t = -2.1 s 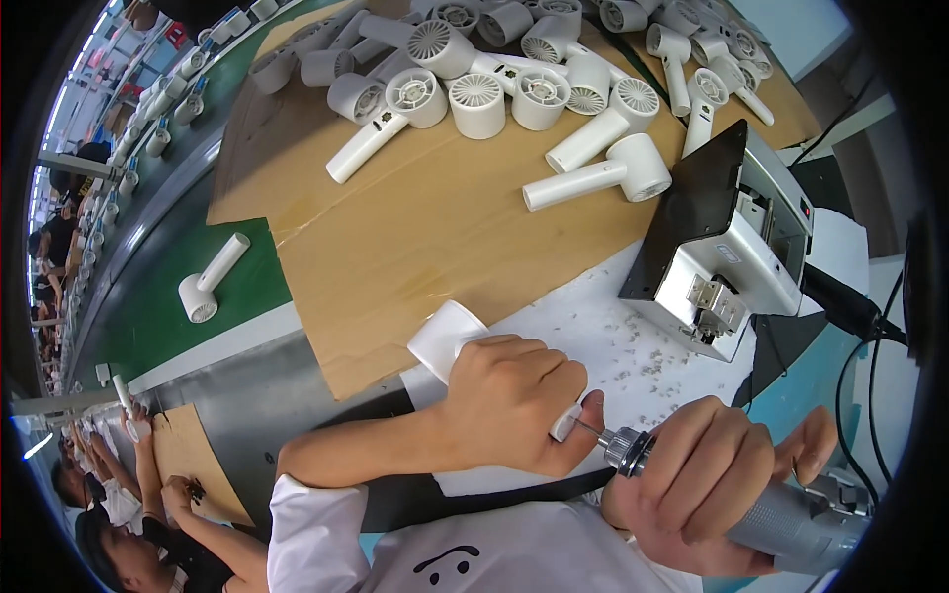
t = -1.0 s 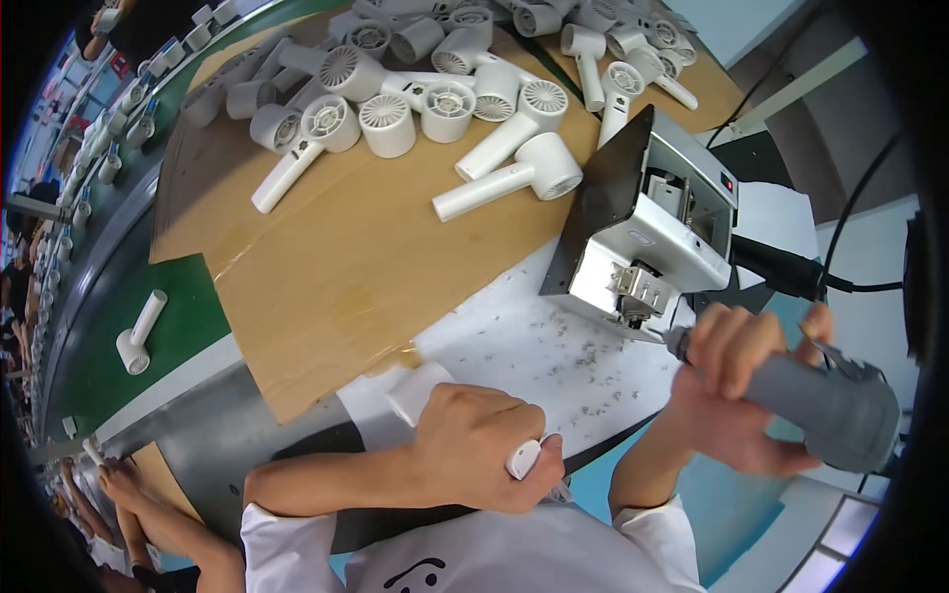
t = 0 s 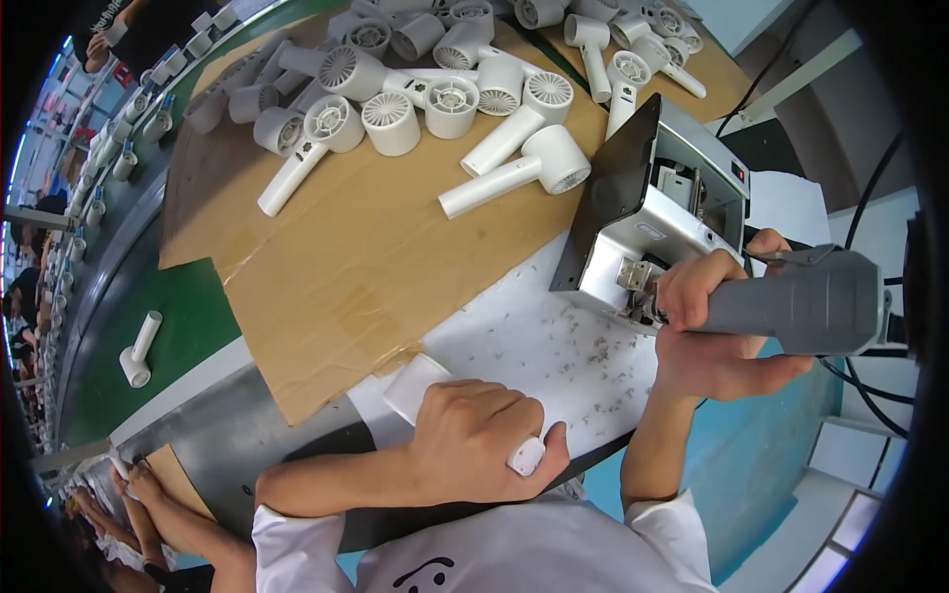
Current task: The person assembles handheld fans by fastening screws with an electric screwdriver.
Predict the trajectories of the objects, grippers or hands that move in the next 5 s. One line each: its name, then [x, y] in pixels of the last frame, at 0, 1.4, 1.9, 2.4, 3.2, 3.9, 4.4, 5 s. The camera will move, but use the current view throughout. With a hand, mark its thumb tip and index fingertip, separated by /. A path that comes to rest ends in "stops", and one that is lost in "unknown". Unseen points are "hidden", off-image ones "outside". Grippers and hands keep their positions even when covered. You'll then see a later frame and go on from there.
gray electric screwdriver: [778, 304] [731, 515] [719, 505] [784, 418] [781, 334] [751, 480] [719, 484] [798, 347]
white handheld fan: [439, 405] [438, 403] [439, 400] [208, 301] [192, 269] stops
white handheld fan: [313, 150] [313, 150] [313, 150] [313, 150] [318, 183] [415, 354] stops
left hand: [554, 430]/[516, 439] [549, 411]/[527, 427] [547, 428]/[542, 425] [287, 233]/[261, 236] [317, 222]/[296, 198] [515, 383]/[488, 398] [516, 384]/[497, 397] [500, 384]/[483, 400]
right hand: [821, 392]/[753, 237] [779, 545]/[772, 466] [765, 535]/[739, 471] [812, 442]/[791, 358] [814, 398]/[765, 268] [805, 512]/[800, 438] [773, 517]/[753, 429] [831, 431]/[805, 280]

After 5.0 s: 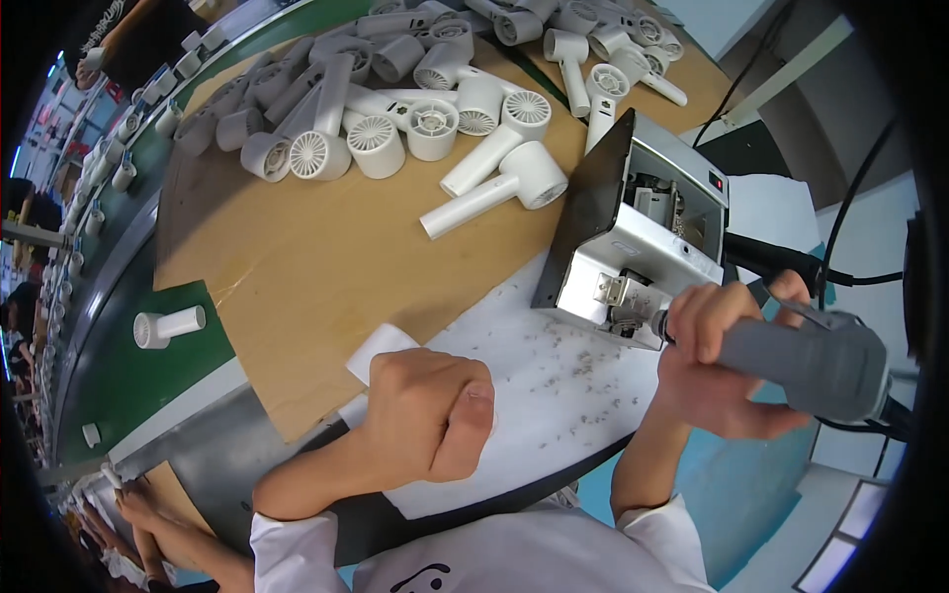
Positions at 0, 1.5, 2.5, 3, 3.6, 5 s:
gray electric screwdriver: [778, 353] [700, 503] [735, 450] [725, 463] [727, 499] [754, 424]
white handheld fan: [397, 371] [386, 387] [441, 385] [444, 387] [417, 389] [180, 349]
left hand: [483, 398]/[468, 414] [484, 392]/[483, 410] [529, 429]/[539, 417] [532, 427]/[541, 415] [508, 426]/[501, 425] [247, 287]/[248, 301]
right hand: [816, 433]/[784, 286] [758, 542]/[740, 443] [791, 480]/[774, 356] [785, 495]/[761, 396] [782, 539]/[772, 446] [791, 442]/[744, 384]

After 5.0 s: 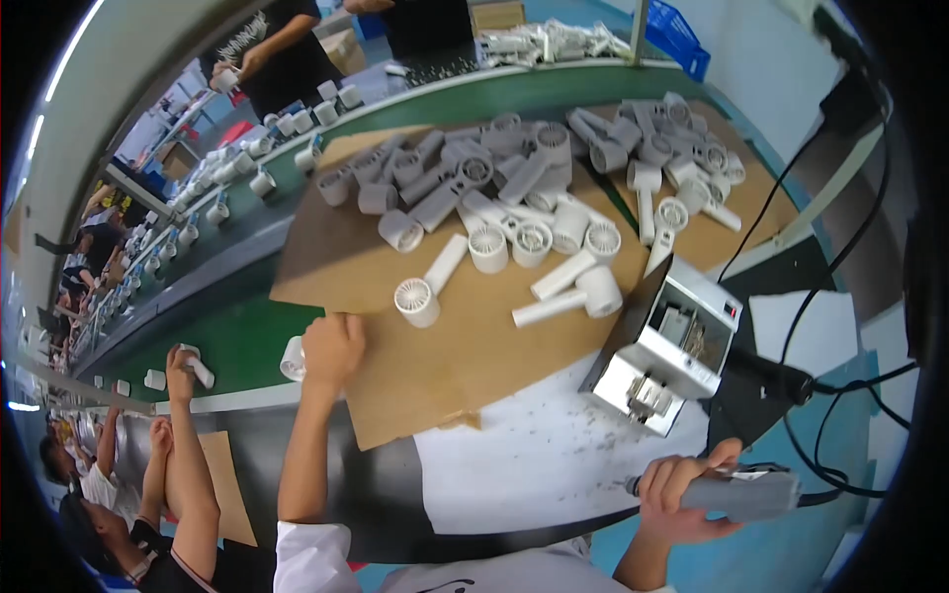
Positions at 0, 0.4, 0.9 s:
gray electric screwdriver: [719, 492] [706, 473] [730, 421]
white handheld fan: [302, 356] [297, 329] [297, 329]
white handheld fan: [427, 286] [418, 286] [447, 407]
left hand: [362, 327]/[357, 337] [469, 258]/[459, 254] [491, 408]/[480, 413]
right hand: [749, 511]/[716, 461] [739, 488]/[697, 441] [761, 464]/[711, 383]

